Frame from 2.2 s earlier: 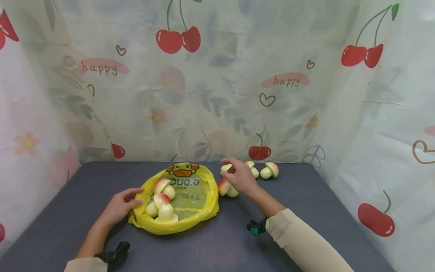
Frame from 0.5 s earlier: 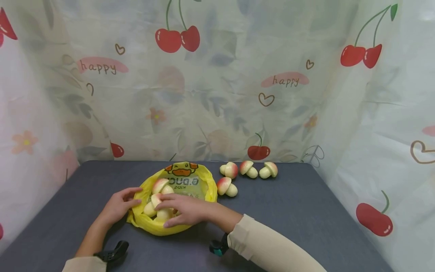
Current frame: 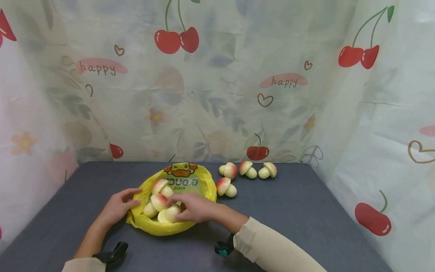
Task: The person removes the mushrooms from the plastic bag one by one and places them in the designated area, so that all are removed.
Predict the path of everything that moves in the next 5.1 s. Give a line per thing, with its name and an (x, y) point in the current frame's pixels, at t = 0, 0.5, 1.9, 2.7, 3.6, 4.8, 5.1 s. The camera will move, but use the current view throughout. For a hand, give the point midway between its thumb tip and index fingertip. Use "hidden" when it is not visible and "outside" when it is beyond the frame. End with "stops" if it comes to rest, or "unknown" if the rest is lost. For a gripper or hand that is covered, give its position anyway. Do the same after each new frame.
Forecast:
red-capped toy mushroom: (169, 215) (178, 203) (234, 204) (248, 193) (246, 183) stops
right hand: (172, 211) (182, 198) (237, 198) (251, 190) (248, 182) (228, 163) (213, 167)

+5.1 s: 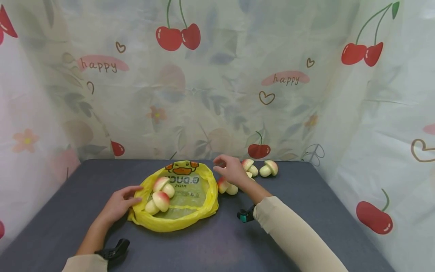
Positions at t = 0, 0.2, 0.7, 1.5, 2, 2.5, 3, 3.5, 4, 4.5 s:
red-capped toy mushroom: (158, 202) (158, 202) (158, 202) (156, 202) (159, 202) (173, 193) (196, 186) (223, 173) (249, 168) (266, 174)
right hand: (214, 165) (205, 169) (182, 184) (157, 197) (162, 196) (175, 189) (200, 182) (226, 172) (251, 166) (267, 171)

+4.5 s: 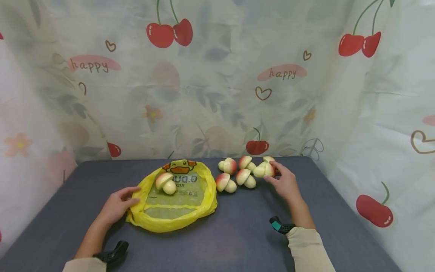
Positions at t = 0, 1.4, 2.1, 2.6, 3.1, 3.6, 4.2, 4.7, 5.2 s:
red-capped toy mushroom: (166, 183) (166, 183) (166, 183) (166, 183) (166, 183) (164, 183) (164, 183) (168, 181) (179, 177)
right hand: (266, 168) (260, 162) (220, 159) (193, 166) (179, 169) (168, 176) (166, 179) (171, 178) (181, 173)

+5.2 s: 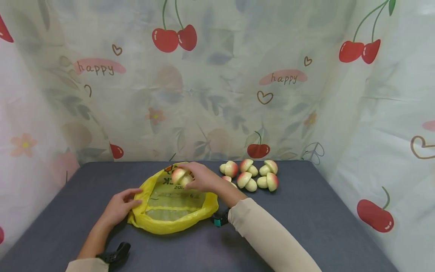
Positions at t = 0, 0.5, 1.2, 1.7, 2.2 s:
red-capped toy mushroom: (181, 178) (208, 168) (247, 159) (269, 161) (285, 170)
right hand: (183, 175) (208, 166) (246, 158) (268, 160) (284, 167)

